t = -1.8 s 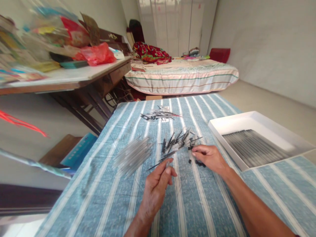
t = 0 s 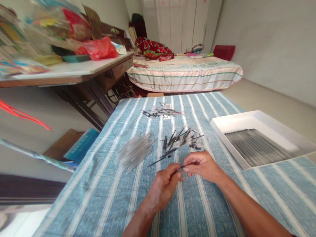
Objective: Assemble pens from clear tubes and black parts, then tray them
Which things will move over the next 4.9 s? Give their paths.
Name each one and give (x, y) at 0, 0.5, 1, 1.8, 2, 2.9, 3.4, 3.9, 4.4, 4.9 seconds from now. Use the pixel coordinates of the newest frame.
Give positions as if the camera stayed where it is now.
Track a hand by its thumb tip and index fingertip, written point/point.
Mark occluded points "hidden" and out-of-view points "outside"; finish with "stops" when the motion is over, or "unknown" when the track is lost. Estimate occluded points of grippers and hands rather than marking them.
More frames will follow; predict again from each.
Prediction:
clear pen tube: (176, 172) (176, 174) (175, 174) (176, 172) (176, 173) (177, 172) (177, 172) (199, 147) (195, 146) (186, 163)
thin black pen refill: hidden hidden hidden hidden hidden hidden hidden (173, 149) (182, 143) (176, 159)
left hand: (180, 174)/(184, 177) (180, 174)/(183, 181) (179, 177)/(181, 183) (179, 177)/(181, 182) (179, 177)/(182, 181) (177, 174)/(178, 183) (176, 174)/(175, 179) (173, 154)/(174, 153) (184, 148)/(182, 151) (184, 157)/(182, 159)
right hand: (183, 170)/(185, 168) (183, 172)/(182, 170) (181, 171)/(186, 177) (181, 171)/(185, 176) (180, 171)/(185, 177) (181, 167)/(187, 173) (180, 165)/(188, 172) (195, 144)/(197, 150) (194, 150)/(191, 148) (186, 167)/(186, 165)

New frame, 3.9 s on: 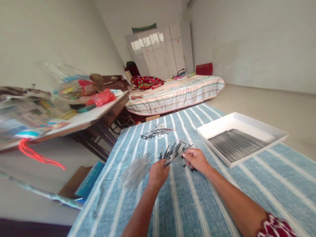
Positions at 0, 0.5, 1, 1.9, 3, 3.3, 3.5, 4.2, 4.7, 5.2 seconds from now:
clear pen tube: (187, 157) (183, 156) (175, 173) (168, 176) (167, 178) (164, 172) (169, 159) (243, 135) (245, 137) (244, 138)
thin black pen refill: (166, 163) (172, 157) (165, 170) (150, 167) (158, 169) (159, 168) (165, 157) (241, 134) (243, 136) (243, 137)
left hand: (167, 167)/(168, 167) (174, 161)/(174, 164) (171, 167)/(170, 170) (151, 160)/(153, 161) (154, 161)/(157, 166) (156, 160)/(161, 162) (158, 159)/(163, 158) (165, 161)/(166, 162) (163, 162)/(166, 164) (148, 164)/(150, 162)
right hand: (182, 155)/(186, 159) (182, 160)/(180, 159) (175, 176)/(176, 175) (170, 181)/(173, 178) (167, 182)/(172, 182) (166, 177)/(172, 179) (176, 165)/(180, 169) (249, 139)/(252, 144) (253, 141)/(257, 144) (253, 141)/(255, 142)

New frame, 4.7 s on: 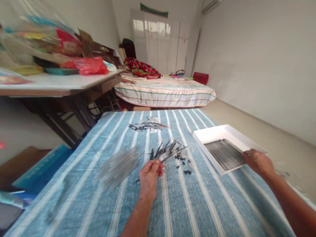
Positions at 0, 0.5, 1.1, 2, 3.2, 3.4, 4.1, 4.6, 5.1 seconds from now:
clear pen tube: hidden hidden (124, 165) (142, 169) (151, 175) (152, 177) (157, 174) (157, 165) (160, 171)
small black end cap: hidden hidden hidden hidden hidden hidden hidden (171, 176) (171, 169)
left hand: (160, 160)/(160, 163) (139, 159)/(140, 157) (132, 173)/(134, 172) (145, 170)/(147, 171) (150, 180)/(157, 178) (152, 183)/(158, 183) (161, 180)/(166, 178) (157, 166)/(161, 161) (164, 176)/(167, 172)
right hand: (243, 153)/(244, 156) (243, 153)/(243, 154) (175, 160)/(173, 162) (173, 165)/(168, 166) (172, 169)/(168, 172) (172, 169)/(170, 173) (166, 175)/(163, 160) (171, 176)/(173, 178) (170, 173)/(173, 171)

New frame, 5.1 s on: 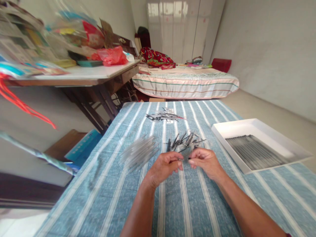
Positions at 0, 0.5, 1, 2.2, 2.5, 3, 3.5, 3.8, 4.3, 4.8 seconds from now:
clear pen tube: (178, 159) (179, 163) (179, 165) (180, 166) (180, 166) (180, 166) (181, 165) (181, 165) (182, 163) (187, 160)
small black end cap: (189, 159) (186, 161) (184, 164) (184, 165) (184, 165) hidden hidden hidden hidden hidden
left hand: (182, 164)/(185, 161) (183, 167)/(186, 165) (182, 169)/(186, 171) (182, 170)/(183, 168) (182, 170)/(183, 169) (182, 170)/(183, 169) (183, 171)/(184, 170) (184, 170)/(183, 168) (184, 167)/(184, 167) (181, 167)/(183, 169)
right hand: (188, 163)/(191, 160) (187, 165)/(188, 164) (186, 167)/(186, 167) (184, 165)/(187, 170) (184, 165)/(187, 169) (184, 164)/(187, 170) (184, 164)/(188, 170) (185, 163)/(188, 170) (185, 161)/(189, 167) (188, 158)/(192, 165)

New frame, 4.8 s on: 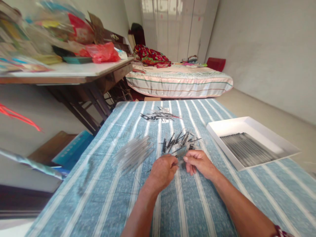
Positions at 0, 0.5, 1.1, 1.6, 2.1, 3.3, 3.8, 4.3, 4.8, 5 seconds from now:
clear pen tube: (182, 161) (204, 144) (199, 147) (194, 147) (183, 153) (178, 156) (177, 156) (174, 153) (214, 135) (248, 134)
thin black pen refill: (171, 165) (166, 152) (158, 148) (159, 149) (155, 148) (162, 152) (163, 153) (165, 150) (211, 133) (245, 132)
left hand: (176, 167)/(179, 170) (172, 152)/(168, 154) (167, 148)/(164, 147) (166, 148)/(164, 149) (161, 146)/(158, 148) (167, 149)/(165, 151) (169, 150)/(166, 151) (169, 148)/(167, 149) (173, 147)/(171, 146) (173, 148)/(170, 147)
right hand: (183, 158)/(188, 165) (205, 138)/(206, 144) (201, 148)/(200, 151) (199, 151)/(197, 149) (188, 154)/(189, 152) (182, 158)/(184, 157) (182, 159)/(184, 159) (179, 157)/(177, 158) (222, 143)/(220, 144) (255, 140)/(252, 142)

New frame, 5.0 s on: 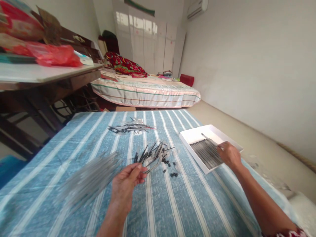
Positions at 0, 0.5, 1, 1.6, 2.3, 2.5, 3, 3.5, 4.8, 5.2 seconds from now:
clear pen tube: (212, 142) (217, 146) (219, 148) hidden hidden hidden hidden hidden hidden hidden
thin black pen refill: (210, 140) (216, 145) (218, 147) hidden hidden hidden hidden hidden hidden hidden
clear pen tube: hidden hidden hidden (104, 177) (127, 176) (135, 177) (149, 182) (151, 185) (159, 173) (158, 173)
small black end cap: hidden hidden hidden hidden (165, 177) (165, 174) (158, 175) (158, 182) hidden hidden
left hand: (144, 165)/(142, 165) (144, 166)/(142, 166) (123, 166)/(122, 166) (113, 180)/(115, 179) (128, 177)/(131, 175) (137, 178)/(141, 175) (156, 184)/(157, 181) (155, 189)/(159, 188) (138, 185)/(142, 180) (139, 189)/(144, 182)
right hand: (217, 147)/(215, 148) (221, 150)/(221, 152) (223, 152)/(223, 154) (208, 153)/(207, 153) (166, 178)/(168, 181) (168, 175)/(168, 179) (159, 176)/(159, 176) (158, 182)/(158, 182) (160, 173)/(160, 179) (160, 172)/(160, 177)

